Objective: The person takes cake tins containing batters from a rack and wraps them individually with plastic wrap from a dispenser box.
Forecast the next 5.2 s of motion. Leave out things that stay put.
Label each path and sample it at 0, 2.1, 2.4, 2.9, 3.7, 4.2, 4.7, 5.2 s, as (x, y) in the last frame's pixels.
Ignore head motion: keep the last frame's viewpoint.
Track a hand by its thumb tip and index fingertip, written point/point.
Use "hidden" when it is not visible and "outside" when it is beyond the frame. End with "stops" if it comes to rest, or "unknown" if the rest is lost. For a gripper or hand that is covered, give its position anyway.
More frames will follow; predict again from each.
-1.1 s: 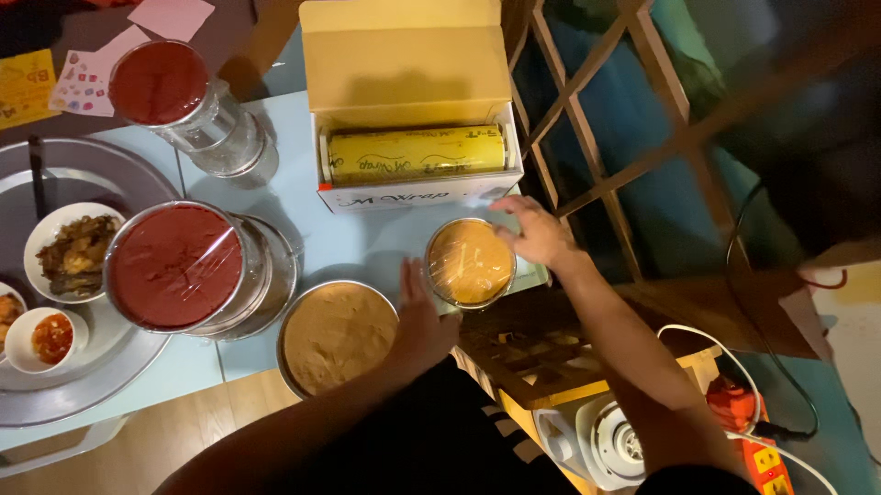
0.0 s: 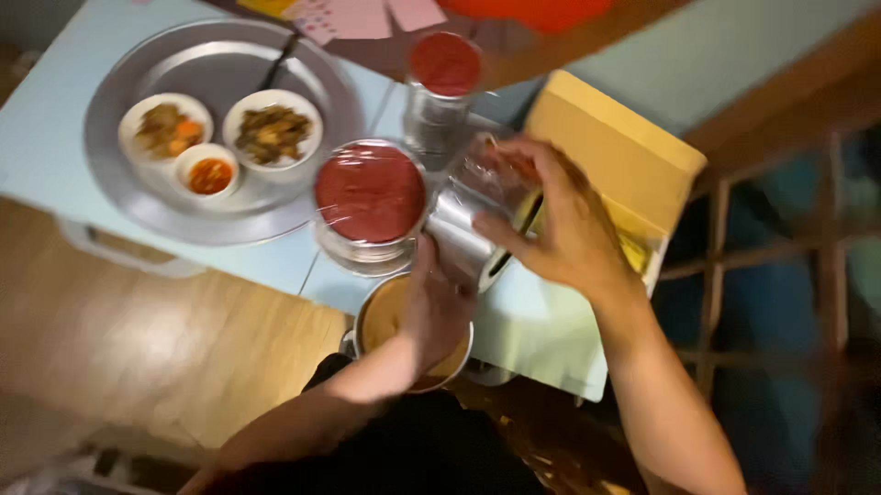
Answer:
large tin of orange batter: (402, 330) (524, 307) (527, 316) stops
sheet of clear plastic wrap: hidden hidden (570, 243) (567, 237) (541, 324) (527, 310) (542, 301) (545, 309)
left hand: (422, 228)/(459, 231) (499, 314)/(495, 289) (506, 238)/(503, 215) (516, 195)/(507, 191) (451, 372)/(445, 381) (446, 292)/(452, 282) (486, 225)/(489, 228) (497, 274)/(494, 260)
right hand: (465, 227)/(496, 147) (569, 288)/(576, 281) (654, 276)/(663, 281) (641, 261)/(639, 265) (586, 423)/(591, 449) (604, 339)/(609, 330) (499, 205)/(505, 203) (650, 291)/(670, 306)

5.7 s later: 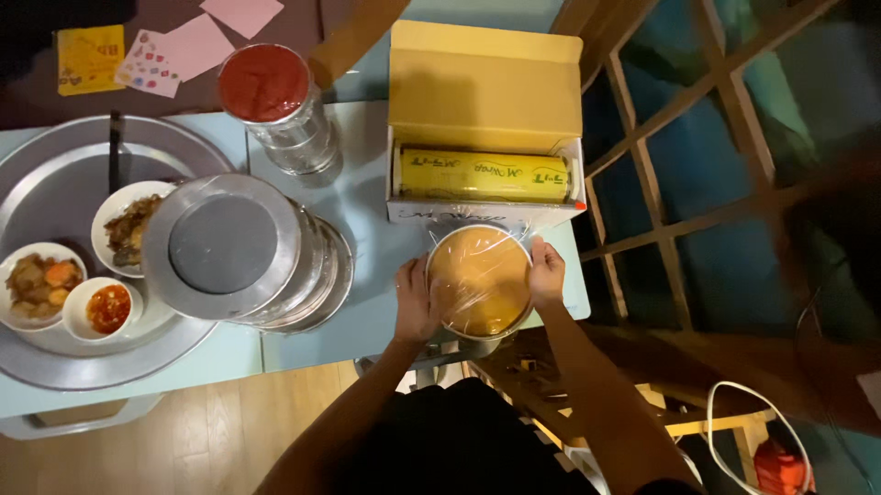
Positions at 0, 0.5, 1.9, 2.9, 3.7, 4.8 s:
large tin of orange batter: (479, 281) (465, 286) (426, 306) (419, 306) stops
sheet of clear plastic wrap: (479, 272) (465, 281) (428, 301) (419, 301) stops
left hand: (437, 278)/(427, 253) (405, 276)/(410, 254) (436, 253)/(429, 253) (380, 353)/(358, 320) (356, 322)/(358, 314) (385, 311)/(358, 286)
right hand: (542, 239)/(534, 258) (521, 252)/(515, 263) (457, 247)/(450, 266) (470, 326)/(469, 324) (447, 250)/(454, 272) (413, 209)/(419, 198)

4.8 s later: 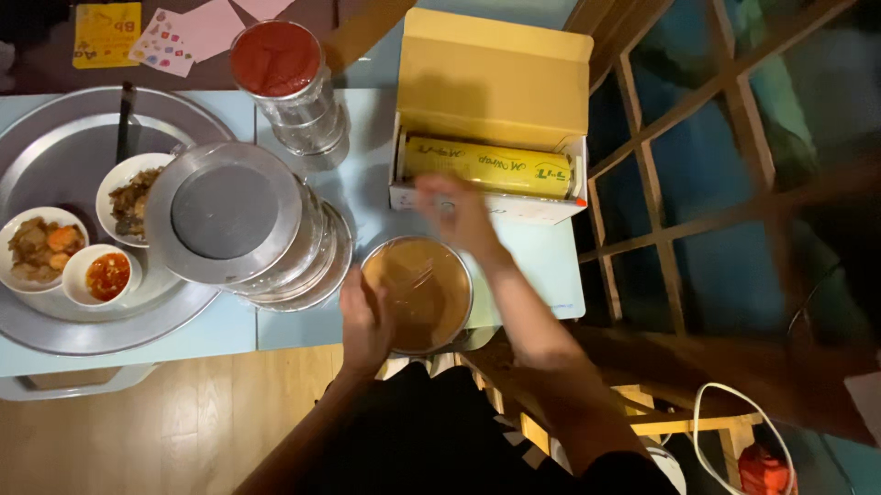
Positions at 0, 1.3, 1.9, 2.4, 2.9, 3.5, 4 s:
large tin of orange batter: (416, 294) (415, 300) (416, 302) (515, 246) (531, 243) stops
plastic wrap dispenser box: (491, 135) (496, 98) stops
sheet of clear plastic wrap: (416, 289) (414, 298) (415, 299) (514, 243) (530, 240) stops
stack of large wrapped cake tins: (264, 237) (264, 237) (264, 244) (295, 249) (406, 253) stops
round metal lid: (223, 213) (223, 213) (228, 223) (272, 212) (414, 216) stops
left hand: (387, 294)/(362, 268) (441, 134)/(410, 119) (201, 301)/(224, 286) (201, 242)/(238, 239) (324, 232)/(334, 231) (312, 220)/(334, 238) (295, 154)/(273, 143)
right hand: (422, 193)/(428, 183) (588, 55)/(612, 65) (446, 253)/(449, 253) (561, 243)/(560, 241) (579, 228)/(576, 243) (577, 230)/(582, 241) (529, 219)/(531, 223)

